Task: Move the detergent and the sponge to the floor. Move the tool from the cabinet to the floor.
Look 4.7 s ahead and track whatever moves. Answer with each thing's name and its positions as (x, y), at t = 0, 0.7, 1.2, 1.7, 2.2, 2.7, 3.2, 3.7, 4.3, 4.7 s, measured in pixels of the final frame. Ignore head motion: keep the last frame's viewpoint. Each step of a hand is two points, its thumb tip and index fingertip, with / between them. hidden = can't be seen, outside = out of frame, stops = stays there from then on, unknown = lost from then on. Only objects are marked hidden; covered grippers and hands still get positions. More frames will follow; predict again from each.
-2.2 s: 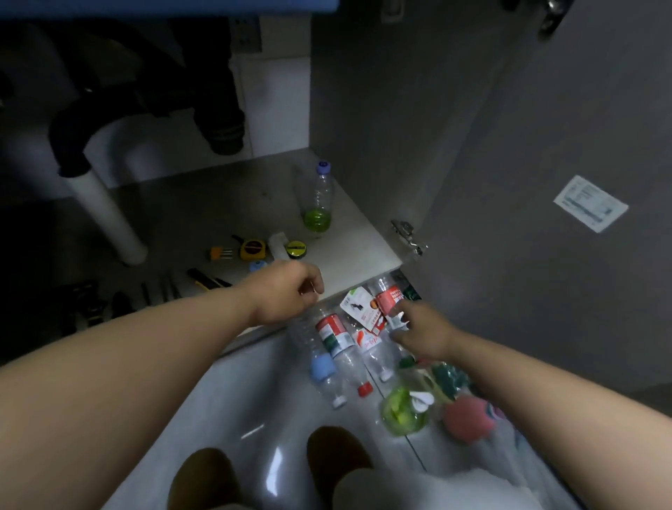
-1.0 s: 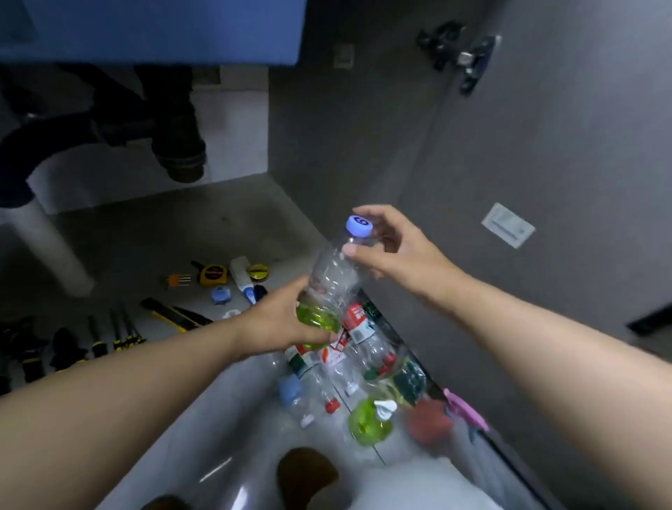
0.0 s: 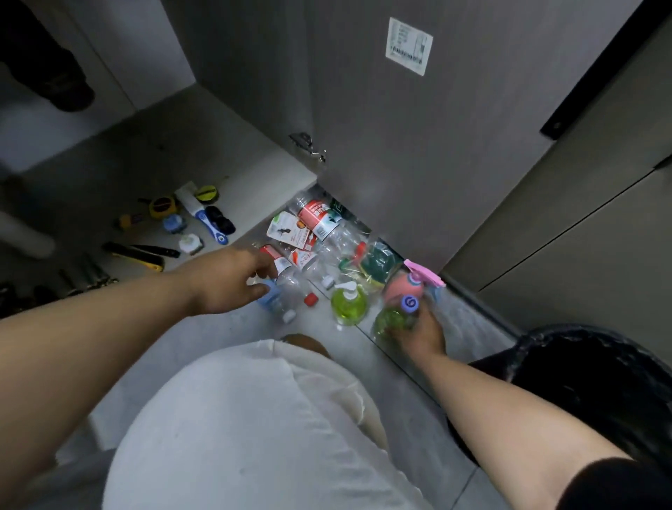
purple-capped bottle of green detergent: (396, 321) (382, 320) (374, 320) stops
small black two-lobed item: (219, 220) (219, 220) (215, 216) (162, 231) (196, 293) (185, 313) (186, 317) (179, 315) (183, 302) (182, 305)
yellow-labelled tape roll: (207, 193) (207, 193) (207, 193) (207, 193) (208, 195) (221, 199) (218, 303) (217, 298) (207, 285) (205, 286)
left hand: (267, 287)/(274, 276) (146, 306)/(153, 301) (169, 255)/(174, 255) (153, 233)/(154, 230) (187, 296)/(193, 292) (179, 322)/(177, 317) (174, 328)/(172, 324) (176, 331)/(169, 322) (186, 321)/(179, 308) (187, 312)/(191, 305)
right hand: (387, 319)/(402, 302) (263, 274)/(258, 282) (215, 223)/(228, 218) (184, 220)/(176, 222) (211, 208)/(208, 187) (211, 204)/(216, 189) (213, 309)/(222, 300) (226, 330)/(213, 314) (213, 311)/(208, 301) (209, 234)/(216, 221)

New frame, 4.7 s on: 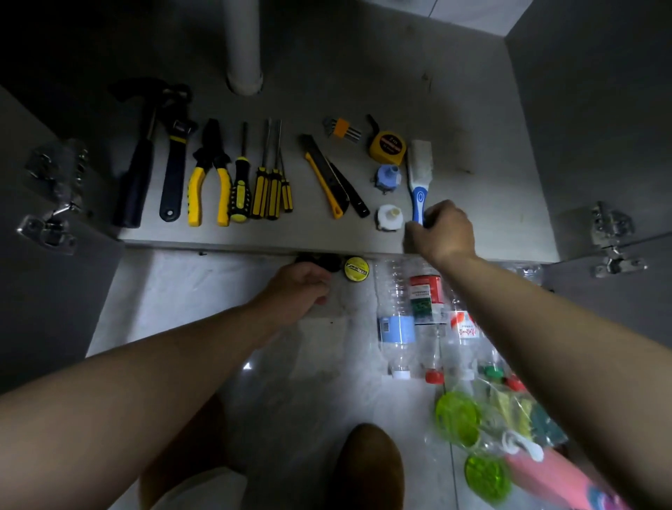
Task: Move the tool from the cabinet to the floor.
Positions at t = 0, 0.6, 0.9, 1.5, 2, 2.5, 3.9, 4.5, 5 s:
blue and white scrub brush: (419, 189) (346, 284) (320, 309) (215, 269) (215, 263) stops
white plastic fitting: (390, 218) (390, 218) (390, 218) (391, 216) (352, 265) (285, 307) (260, 279) stops
blue plastic fitting: (387, 178) (387, 178) (387, 178) (387, 178) (387, 178) (388, 180) (349, 297) (352, 293) (352, 293)
yellow tape measure: (387, 147) (387, 147) (387, 147) (387, 147) (387, 147) (387, 147) (387, 147) (388, 147) (345, 164)
left hand: (324, 286)/(331, 279) (347, 291)/(352, 274) (295, 294)/(297, 290) (181, 266)/(192, 273) (275, 276)/(283, 288) (293, 303)/(297, 291) (263, 283)/(260, 275) (326, 198)/(320, 216) (348, 154)/(338, 144)
right hand: (411, 223)/(428, 216) (373, 326)/(379, 308) (356, 329)/(349, 306) (380, 224)/(390, 198) (347, 265)/(347, 251) (386, 202)/(386, 170) (352, 296)/(347, 293) (382, 174)/(393, 127) (333, 184)/(358, 136)

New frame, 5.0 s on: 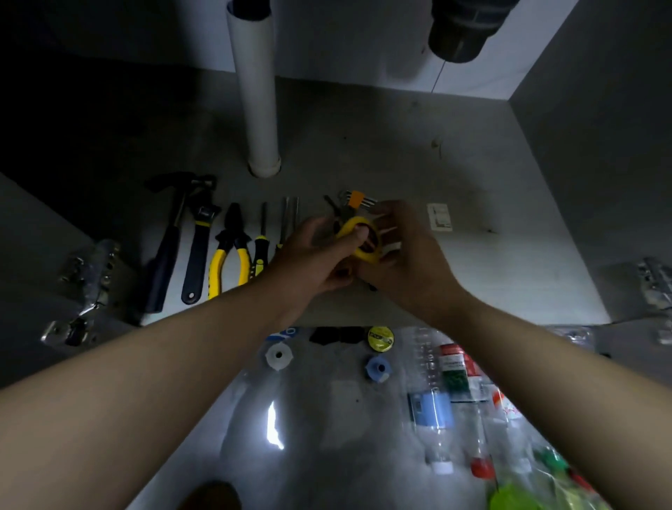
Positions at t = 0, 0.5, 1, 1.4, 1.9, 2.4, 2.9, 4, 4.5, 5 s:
yellow tape measure: (360, 239) (285, 259) (294, 260) (329, 360) (228, 394) (237, 370) hidden (236, 368) stops
hex key set in orange holder: (358, 200) (358, 200) (378, 201) (410, 272) (328, 374) (326, 359) stops
black tester pen: (367, 264) (367, 264) (367, 264) (367, 264) (367, 264) (367, 264) (367, 264) (375, 340) (393, 461) (398, 431)
black-handled claw hammer: (169, 242) (169, 242) (169, 242) (169, 242) (169, 242) (169, 242) (169, 242) (205, 250) (271, 431) (303, 409)
left hand: (362, 233)/(352, 220) (281, 227)/(295, 232) (300, 243)/(298, 241) (349, 357)/(350, 337) (234, 399)/(230, 384) (228, 391)/(229, 363) (288, 338)/(262, 360) (203, 276)/(202, 260) (263, 451)/(275, 433) (299, 416)/(318, 395)
right hand: (349, 261)/(371, 214) (363, 217)/(375, 189) (381, 210)/(391, 217) (437, 284)/(432, 286) (349, 373)/(343, 377) (343, 382)/(341, 369) (371, 316)/(361, 312) (388, 372)/(395, 362) (405, 473)/(405, 464) (393, 488)/(388, 446)

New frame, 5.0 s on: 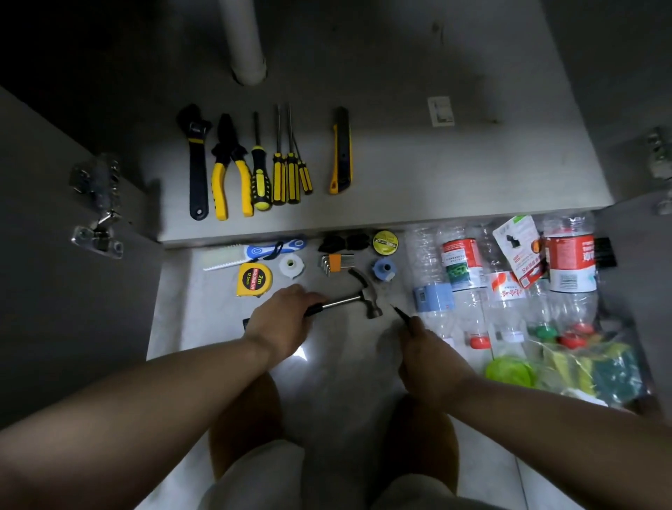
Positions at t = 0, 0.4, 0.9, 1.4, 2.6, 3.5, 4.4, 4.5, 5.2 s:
adjustable wrench: (197, 161) (197, 161) (193, 145) (191, 155) (316, 357) (329, 346) stops
yellow and black utility knife: (340, 150) (340, 150) (339, 149) (352, 149) (427, 359) (404, 389) stops
yellow-handled pliers: (230, 163) (230, 163) (230, 163) (230, 163) (230, 163) (228, 162) (270, 340) (278, 351) (251, 368)
small yellow screwdriver: (304, 171) (304, 171) (304, 171) (304, 171) (304, 171) (304, 171) (390, 324) (395, 352) (403, 384)
left hand: (315, 311)/(330, 294) (297, 300)/(318, 286) (210, 182)/(205, 150) (197, 185)/(182, 176) (298, 368)/(319, 359) (238, 182)/(209, 163) (285, 349)/(274, 313) (287, 364)/(282, 327) (256, 376)/(243, 341)
right hand: (402, 360)/(396, 331) (387, 324)/(382, 325) (334, 168)/(367, 150) (350, 176)/(368, 166) (430, 364)/(426, 342) (326, 189)/(330, 180) (402, 346)/(408, 338) (406, 370)/(410, 365) (401, 374)/(405, 372)

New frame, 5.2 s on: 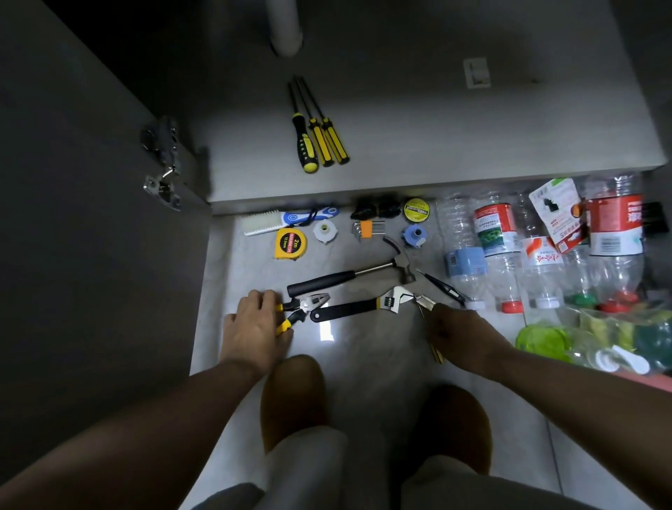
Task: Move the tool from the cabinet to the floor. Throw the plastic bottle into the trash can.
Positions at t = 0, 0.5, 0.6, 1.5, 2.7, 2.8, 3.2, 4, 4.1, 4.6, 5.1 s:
thick black and yellow screwdriver: (303, 136) (303, 136) (302, 132) (288, 261) (263, 280) (267, 277) (266, 280) (264, 286) stops
slim yellow screwdriver: (317, 131) (317, 131) (317, 131) (317, 131) (317, 131) (317, 131) (317, 131) (333, 149) (347, 190) (353, 339) (353, 331)
slim yellow screwdriver: (331, 129) (331, 129) (331, 129) (378, 265) (383, 281) (387, 281) (358, 284) stops
left hand: (293, 331)/(281, 299) (302, 171)/(290, 154) (315, 146)/(295, 122) (290, 291)/(286, 269) (261, 294)/(257, 273) (269, 285)/(263, 264) (282, 232)/(290, 213) (335, 177)/(329, 163) (344, 218)/(345, 200) (338, 346)/(354, 326) (413, 290)/(408, 286)
right hand: (431, 333)/(434, 332) (377, 192)/(373, 186) (352, 169)/(357, 150) (412, 271)/(402, 258) (411, 286)/(395, 257) (419, 280)/(403, 255) (391, 290)/(376, 259) (419, 244)/(410, 246) (429, 242)/(420, 250) (458, 325)/(453, 325) (501, 312)/(490, 304)

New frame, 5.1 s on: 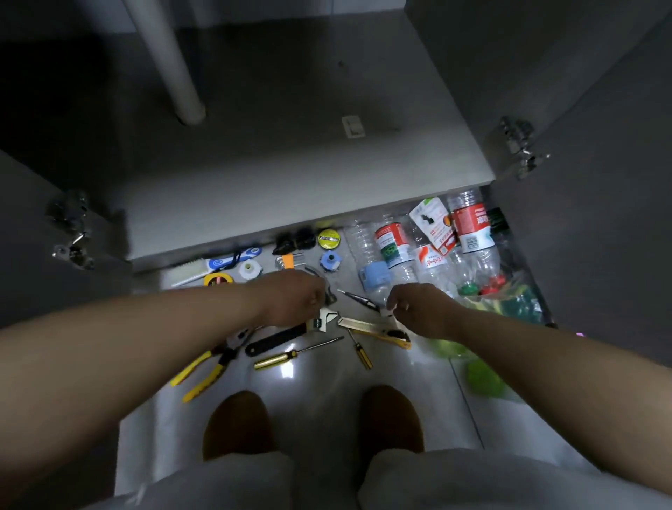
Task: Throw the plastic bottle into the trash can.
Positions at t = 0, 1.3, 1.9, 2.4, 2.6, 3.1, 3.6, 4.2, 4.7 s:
empty bottle with red label and cap: (476, 238) (408, 210) (329, 208) (429, 143) (552, 152) outside outside outside outside
printed card package: (434, 223) hidden (425, 210) (558, 186) outside hidden hidden hidden hidden
left hand: (323, 305)/(320, 303) (433, 244)/(411, 205) (351, 229)/(335, 210) (464, 180)/(440, 161) (658, 201)/(605, 195) outside outside outside outside
right hand: (399, 310)/(392, 306) (411, 212)/(411, 209) (409, 233)/(448, 204) (487, 212)/(496, 194) (617, 246)/(611, 220) outside outside outside outside

